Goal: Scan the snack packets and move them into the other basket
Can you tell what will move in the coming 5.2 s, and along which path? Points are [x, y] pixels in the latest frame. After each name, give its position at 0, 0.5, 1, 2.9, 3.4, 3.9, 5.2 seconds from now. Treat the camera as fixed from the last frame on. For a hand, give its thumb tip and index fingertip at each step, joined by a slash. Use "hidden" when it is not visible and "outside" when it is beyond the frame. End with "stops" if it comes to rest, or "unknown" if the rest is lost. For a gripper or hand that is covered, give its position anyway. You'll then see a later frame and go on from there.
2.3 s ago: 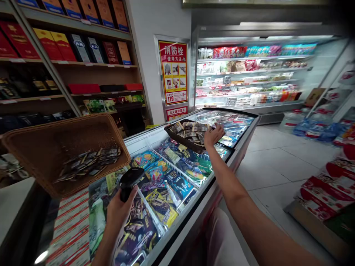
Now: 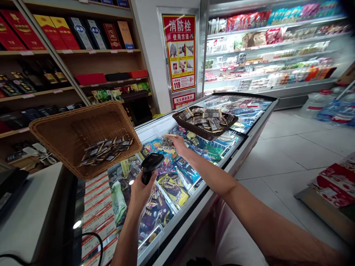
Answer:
black handheld barcode scanner: [151, 164] [150, 164] [148, 164] hidden [140, 165] [148, 167] [134, 166]
small dark snack packet: [171, 137] [170, 134] [230, 106] hidden hidden hidden hidden
right hand: [167, 136]/[169, 137] [166, 134]/[169, 135] [233, 108]/[236, 104] [159, 139]/[164, 141] [161, 143]/[166, 138] [162, 136]/[164, 137] [181, 115]/[178, 112]

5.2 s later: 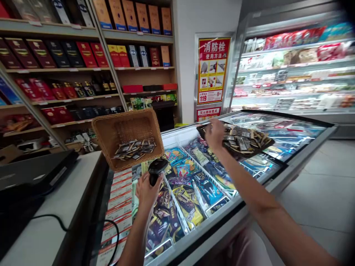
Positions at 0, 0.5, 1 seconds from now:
black handheld barcode scanner: [158, 168] [147, 167] [158, 166]
left hand: [160, 174]/[154, 175] [152, 171]/[149, 174] [168, 172]/[163, 177]

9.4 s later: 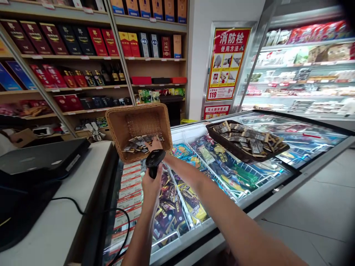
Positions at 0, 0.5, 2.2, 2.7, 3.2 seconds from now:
black handheld barcode scanner: [155, 160] [157, 159] hidden [169, 162] [161, 160]
small dark snack packet: [154, 139] hidden [228, 123] hidden hidden

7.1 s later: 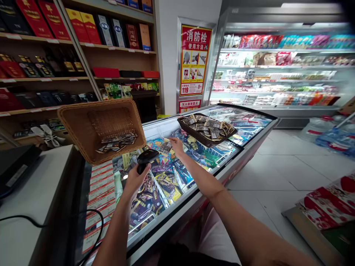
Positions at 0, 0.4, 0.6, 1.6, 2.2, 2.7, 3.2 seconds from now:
black handheld barcode scanner: [147, 157] [152, 159] [153, 159] [153, 161] [152, 161] [131, 157] [133, 157]
small dark snack packet: [166, 146] [167, 143] [168, 143] [189, 121] hidden hidden hidden
left hand: [152, 164]/[147, 170] [156, 167]/[150, 172] [157, 167]/[151, 174] [158, 168]/[151, 175] [156, 168]/[151, 174] [136, 163]/[136, 169] [138, 161]/[137, 170]
right hand: [170, 139]/[168, 139] [172, 137]/[170, 137] [173, 137]/[171, 136] [191, 118]/[192, 116] [193, 118]/[194, 116] unknown

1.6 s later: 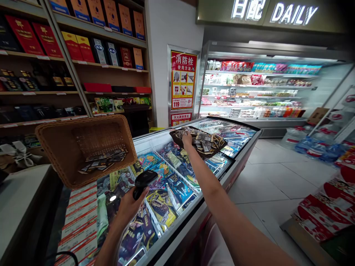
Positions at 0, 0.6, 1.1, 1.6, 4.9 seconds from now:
black handheld barcode scanner: [145, 180] [145, 180] [121, 178] [123, 177] [112, 178]
left hand: [150, 188]/[142, 198] [149, 189]/[143, 197] [126, 184]/[125, 192] [128, 182]/[126, 192] [118, 183]/[120, 190]

